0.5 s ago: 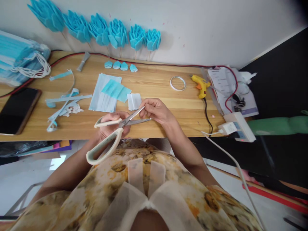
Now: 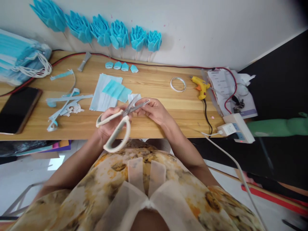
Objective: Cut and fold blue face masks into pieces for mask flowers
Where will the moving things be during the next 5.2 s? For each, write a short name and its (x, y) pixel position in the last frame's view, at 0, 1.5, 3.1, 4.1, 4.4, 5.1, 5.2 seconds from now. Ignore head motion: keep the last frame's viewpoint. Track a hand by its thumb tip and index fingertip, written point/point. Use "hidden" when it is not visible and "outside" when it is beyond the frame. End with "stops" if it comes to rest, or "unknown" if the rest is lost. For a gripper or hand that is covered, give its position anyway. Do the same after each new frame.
white-handled scissors: (123, 117) (112, 131) hidden (157, 113) (154, 97) stops
small white mask piece: (133, 99) (133, 99) (133, 99) (133, 99) (133, 103) (123, 84) (124, 85)
left hand: (121, 110)/(125, 114) (120, 118)/(129, 119) (125, 99)/(128, 95) (128, 83)/(132, 84) (135, 91)/(136, 86) (130, 86)/(127, 92) (131, 87)/(127, 93)
right hand: (140, 107)/(135, 107) (140, 100)/(137, 109) (136, 111)/(125, 100) (147, 96)/(144, 92) (141, 98)/(139, 98) (134, 86)/(136, 87) (135, 86)/(138, 90)

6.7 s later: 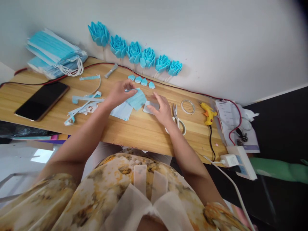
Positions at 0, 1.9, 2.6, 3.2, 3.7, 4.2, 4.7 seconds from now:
small blue mask piece: (137, 99) (151, 99) (145, 100) (148, 105) (149, 104) (149, 100) (148, 106)
left hand: (137, 91)/(134, 90) (141, 96)/(139, 94) (145, 95)/(145, 93) (150, 105)/(154, 92) (151, 103)/(148, 105) (149, 98)/(145, 103) (150, 104)/(147, 105)
right hand: (147, 105)/(150, 92) (160, 102)/(161, 102) (148, 107)/(146, 108) (153, 102)/(149, 102) (152, 102)/(151, 98) (156, 100)/(154, 98) (151, 103)/(150, 104)

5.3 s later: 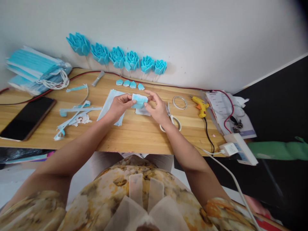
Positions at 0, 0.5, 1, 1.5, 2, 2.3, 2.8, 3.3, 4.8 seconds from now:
white-handled scissors: (170, 116) (170, 116) (170, 116) (170, 116) (170, 116) (170, 116) (170, 116) (170, 116) (150, 101)
small blue mask piece: (140, 101) (138, 101) (140, 107) (141, 107) (140, 107) (141, 104) (136, 101) (127, 94) (125, 85)
left hand: (139, 102)/(134, 102) (136, 100)/(134, 100) (141, 105)/(140, 106) (140, 105)/(138, 110) (141, 105)/(139, 109) (139, 102)/(135, 105) (140, 103)/(137, 99) (127, 92)/(126, 93) (124, 85)/(126, 84)
right hand: (145, 104)/(144, 92) (143, 104)/(141, 93) (143, 101)/(143, 103) (144, 101)/(145, 104) (141, 103)/(141, 104) (142, 105)/(142, 96) (143, 105)/(140, 95) (167, 112)/(166, 108) (157, 97)/(142, 99)

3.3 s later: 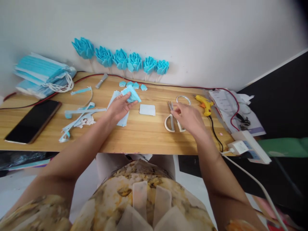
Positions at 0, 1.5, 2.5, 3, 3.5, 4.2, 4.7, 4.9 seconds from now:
white-handled scissors: (173, 116) (155, 99) (150, 107) (151, 105) stops
small blue mask piece: (131, 94) (128, 86) (130, 87) (137, 91) stops
left hand: (130, 92)/(130, 93) (127, 86)/(130, 84) (128, 86)/(131, 84) (136, 91)/(139, 91) (134, 89)/(137, 90) (135, 89)/(138, 90) (134, 89)/(135, 89) (134, 89)/(133, 88)
right hand: (171, 111)/(170, 107) (162, 94)/(146, 98) (152, 105)/(140, 108) (154, 103)/(142, 105) (158, 99)/(142, 104) (154, 100)/(140, 106) (151, 102)/(141, 104) (150, 102)/(141, 104)

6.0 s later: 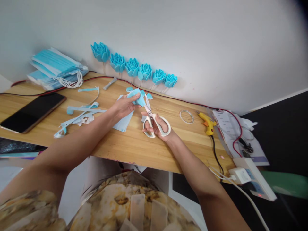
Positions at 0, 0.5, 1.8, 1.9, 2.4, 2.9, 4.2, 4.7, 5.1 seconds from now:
left hand: (141, 94)/(140, 95) (140, 94)/(141, 95) (146, 99)/(146, 101) (146, 99)/(146, 102) (146, 97)/(144, 99) (143, 92)/(142, 96) (147, 101)/(145, 104) (144, 94)/(142, 99) (146, 97)/(145, 101)

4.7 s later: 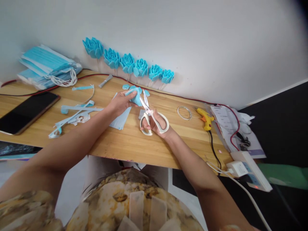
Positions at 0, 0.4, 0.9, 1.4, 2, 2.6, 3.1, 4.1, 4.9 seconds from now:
white-handled scissors: (149, 113) (150, 112) (149, 113) (149, 113) (150, 113) (150, 112) (150, 112) (158, 107) (174, 110)
small blue mask piece: (136, 96) (138, 99) (139, 102) (139, 105) (139, 103) (138, 101) (140, 105) (142, 109) (144, 103)
left hand: (139, 91)/(139, 96) (142, 94)/(142, 98) (144, 98)/(143, 102) (146, 103)/(144, 107) (143, 100)/(142, 104) (143, 97)/(143, 102) (145, 101)/(143, 106) (148, 106)/(143, 110) (144, 106)/(146, 99)
right hand: (154, 109)/(140, 111) (155, 108)/(142, 111) (153, 108)/(141, 110) (153, 110)/(142, 112) (154, 108)/(141, 109) (156, 108)/(142, 112) (157, 108)/(141, 112) (163, 101)/(147, 104) (157, 103)/(154, 104)

